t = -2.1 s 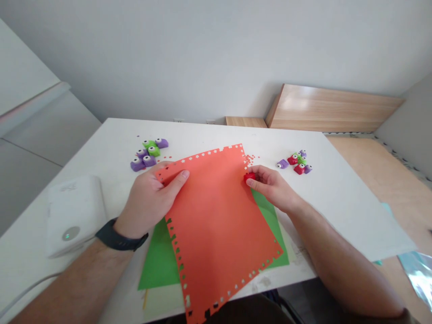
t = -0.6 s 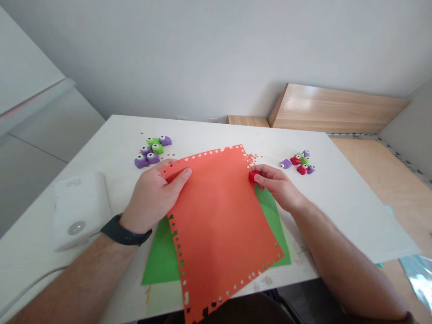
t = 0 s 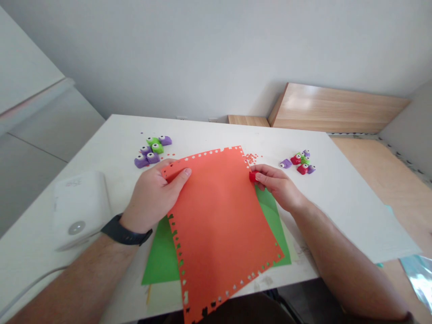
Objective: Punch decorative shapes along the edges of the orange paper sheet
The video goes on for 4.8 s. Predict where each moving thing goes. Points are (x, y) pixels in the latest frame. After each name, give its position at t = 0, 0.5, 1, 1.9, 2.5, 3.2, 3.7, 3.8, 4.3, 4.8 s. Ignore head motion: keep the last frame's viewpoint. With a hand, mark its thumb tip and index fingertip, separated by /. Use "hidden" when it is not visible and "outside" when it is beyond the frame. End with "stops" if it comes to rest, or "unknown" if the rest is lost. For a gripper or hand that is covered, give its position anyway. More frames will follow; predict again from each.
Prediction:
red craft punch: (254, 177) (255, 176) (257, 174) (264, 176) (265, 178) (266, 181) stops
right hand: (255, 175)/(250, 174) (255, 174)/(250, 172) (257, 172)/(253, 170) (252, 176)/(253, 182) (253, 180)/(253, 183) (254, 181)/(258, 184) stops

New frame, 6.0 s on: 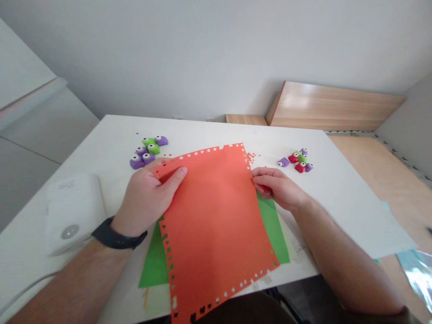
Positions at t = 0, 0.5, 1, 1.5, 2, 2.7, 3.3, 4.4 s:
orange paper sheet: (212, 225) (211, 229) (212, 227) (212, 226) (211, 223) (211, 221) (216, 200) (211, 200)
red craft punch: (263, 186) (263, 185) (263, 186) (263, 184) (264, 170) (263, 174) hidden (259, 168)
left hand: (185, 169)/(183, 167) (185, 170)/(184, 168) (185, 170)/(184, 167) (183, 170)/(183, 166) (182, 169)/(179, 164) (182, 169)/(180, 163) (196, 175)/(197, 165) (192, 170)/(195, 160)
right hand: (252, 180)/(252, 182) (250, 186)/(254, 187) (253, 181)/(254, 182) (250, 178)/(253, 181) (254, 167)/(250, 169) (249, 169)/(246, 174) (255, 164)/(257, 171) (260, 161)/(255, 161)

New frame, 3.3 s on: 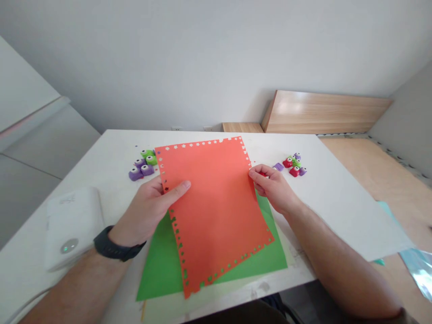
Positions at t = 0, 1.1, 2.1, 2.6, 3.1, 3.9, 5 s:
red craft punch: hidden (253, 174) (248, 177) (247, 180) stops
right hand: (249, 171)/(252, 177) (254, 168)/(249, 168) (249, 173)/(246, 169) (245, 180)/(243, 174) (243, 183)/(243, 177) (244, 182)/(244, 176) (243, 188)/(242, 179)

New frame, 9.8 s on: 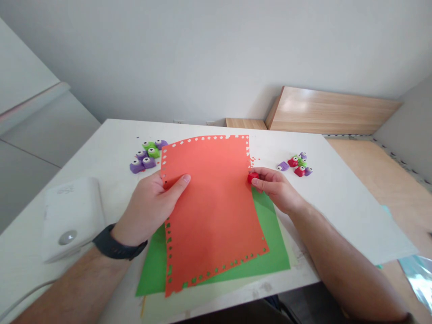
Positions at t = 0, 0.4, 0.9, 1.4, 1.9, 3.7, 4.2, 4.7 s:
red craft punch: (253, 178) (253, 178) (252, 181) (252, 181) (252, 179) (256, 174) (260, 181) (261, 183)

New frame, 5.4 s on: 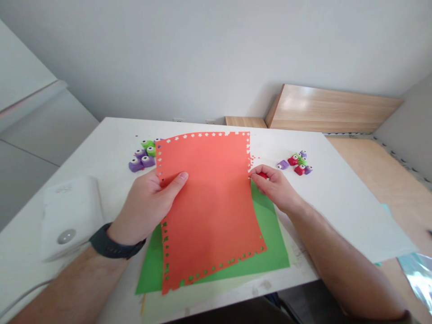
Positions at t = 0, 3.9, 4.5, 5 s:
red craft punch: (263, 176) (250, 177) stops
right hand: (251, 175)/(252, 179) (248, 183)/(247, 172) stops

